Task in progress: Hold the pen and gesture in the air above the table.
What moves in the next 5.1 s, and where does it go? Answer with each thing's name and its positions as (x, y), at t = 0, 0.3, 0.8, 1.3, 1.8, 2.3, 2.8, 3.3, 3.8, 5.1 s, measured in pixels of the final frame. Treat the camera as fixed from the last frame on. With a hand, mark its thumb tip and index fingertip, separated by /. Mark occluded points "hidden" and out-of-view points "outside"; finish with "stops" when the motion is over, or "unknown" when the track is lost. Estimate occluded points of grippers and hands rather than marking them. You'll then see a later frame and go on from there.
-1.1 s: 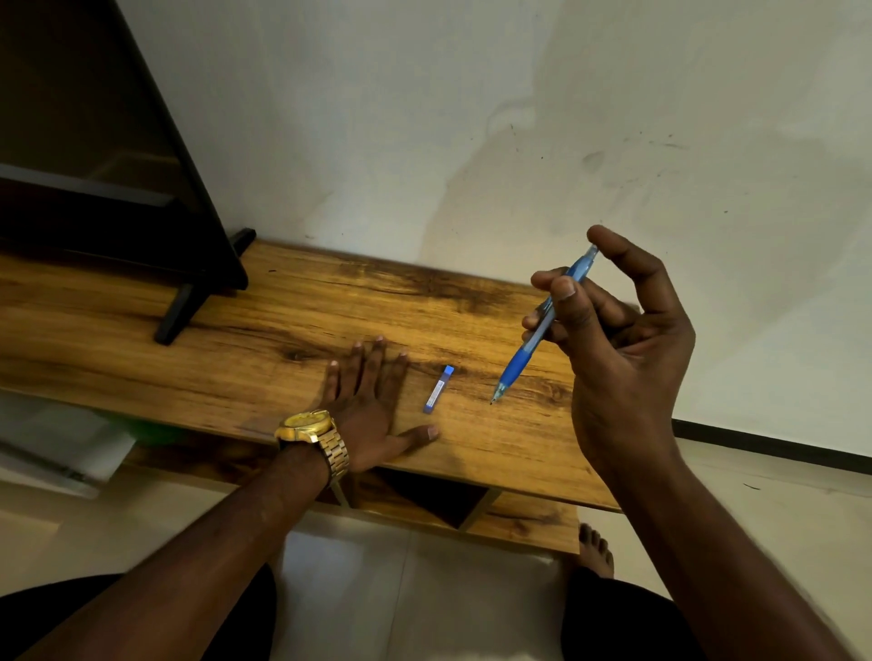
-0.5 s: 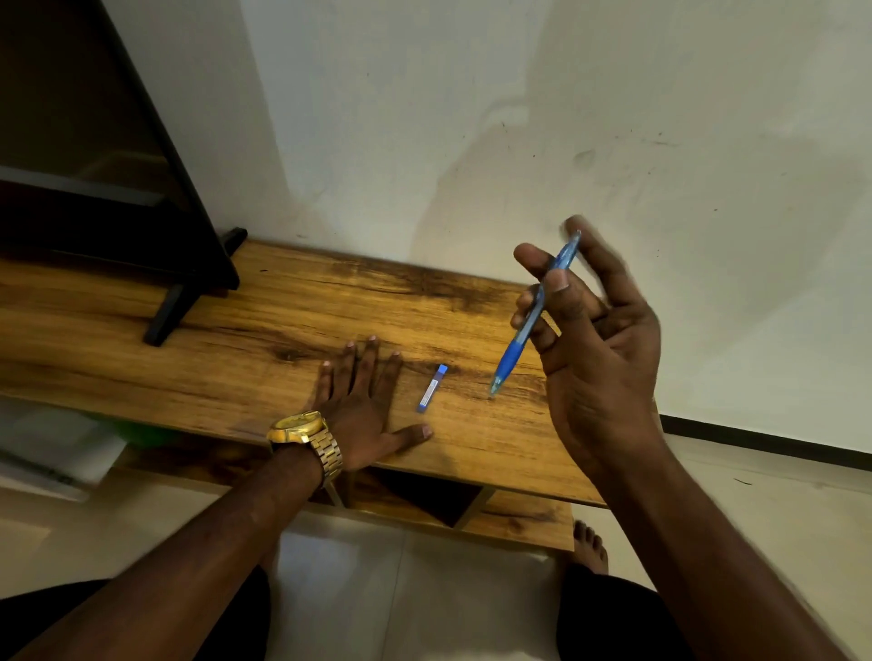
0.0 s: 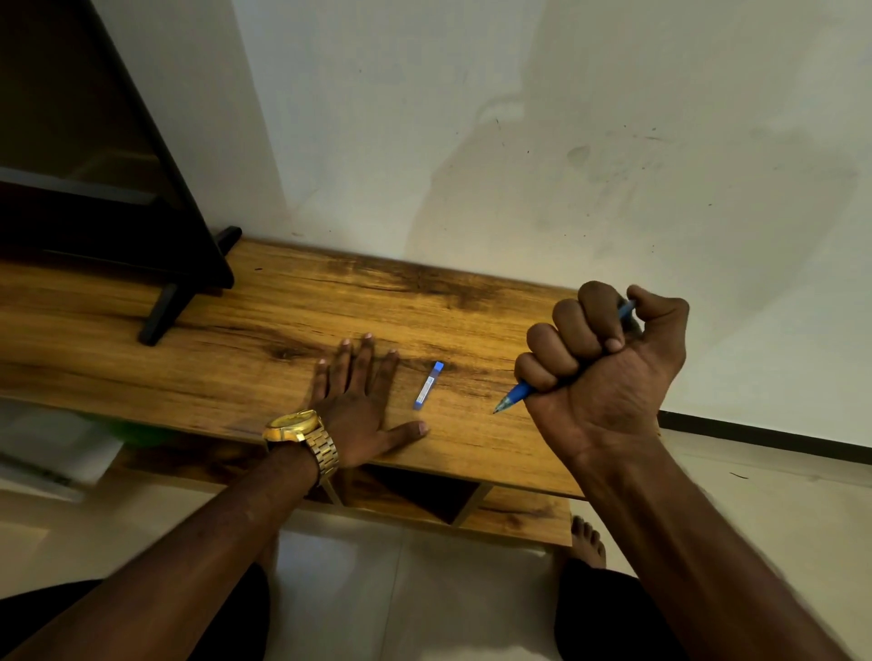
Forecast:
blue mechanical pencil: (565, 358) (585, 350) (582, 351) (576, 353) (572, 353) (569, 354) (566, 353) (568, 354) stops
right hand: (622, 290)/(613, 348) (649, 282)/(635, 343) (637, 282)/(628, 341) (636, 283)/(626, 339) (638, 276)/(618, 339) (642, 279)/(615, 341) (629, 272)/(609, 335) (630, 271)/(614, 334) (627, 276)/(607, 336) (633, 272)/(626, 344)

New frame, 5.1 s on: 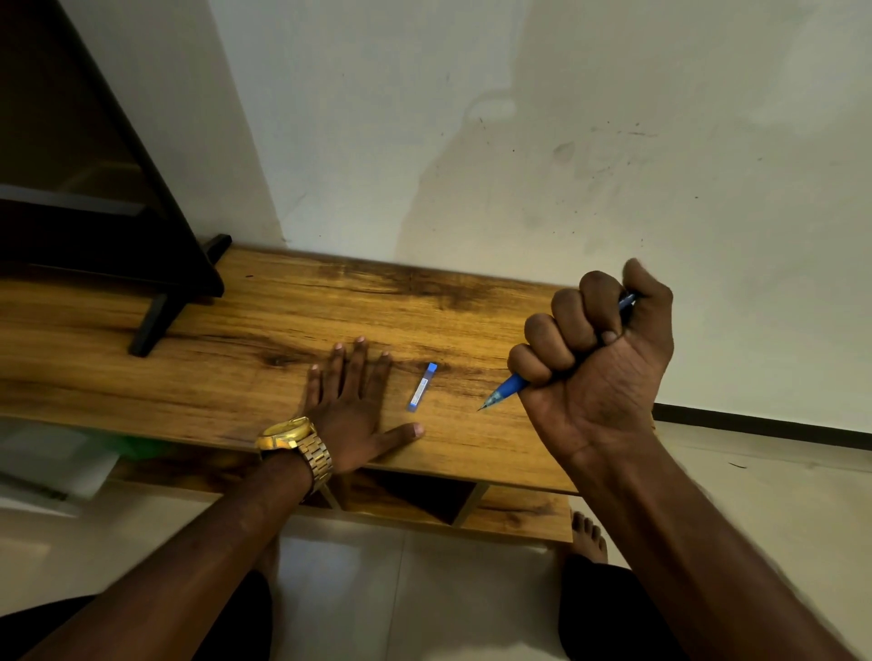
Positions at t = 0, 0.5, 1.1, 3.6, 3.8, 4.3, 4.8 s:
blue mechanical pencil: (560, 352) (561, 351) (564, 348) (565, 353) (562, 348) (493, 377) (460, 401)
left hand: (417, 426)/(382, 348) (418, 426)/(382, 347) (417, 426)/(383, 347) (470, 393)/(450, 398) (448, 371)/(429, 383) (397, 368)/(397, 352) (387, 366)/(370, 321)
right hand: (616, 267)/(611, 339) (614, 273)/(613, 338) (623, 268)/(619, 333) (635, 300)/(605, 339) (616, 304)/(598, 323) (484, 337)/(480, 348) (460, 359)/(469, 364)

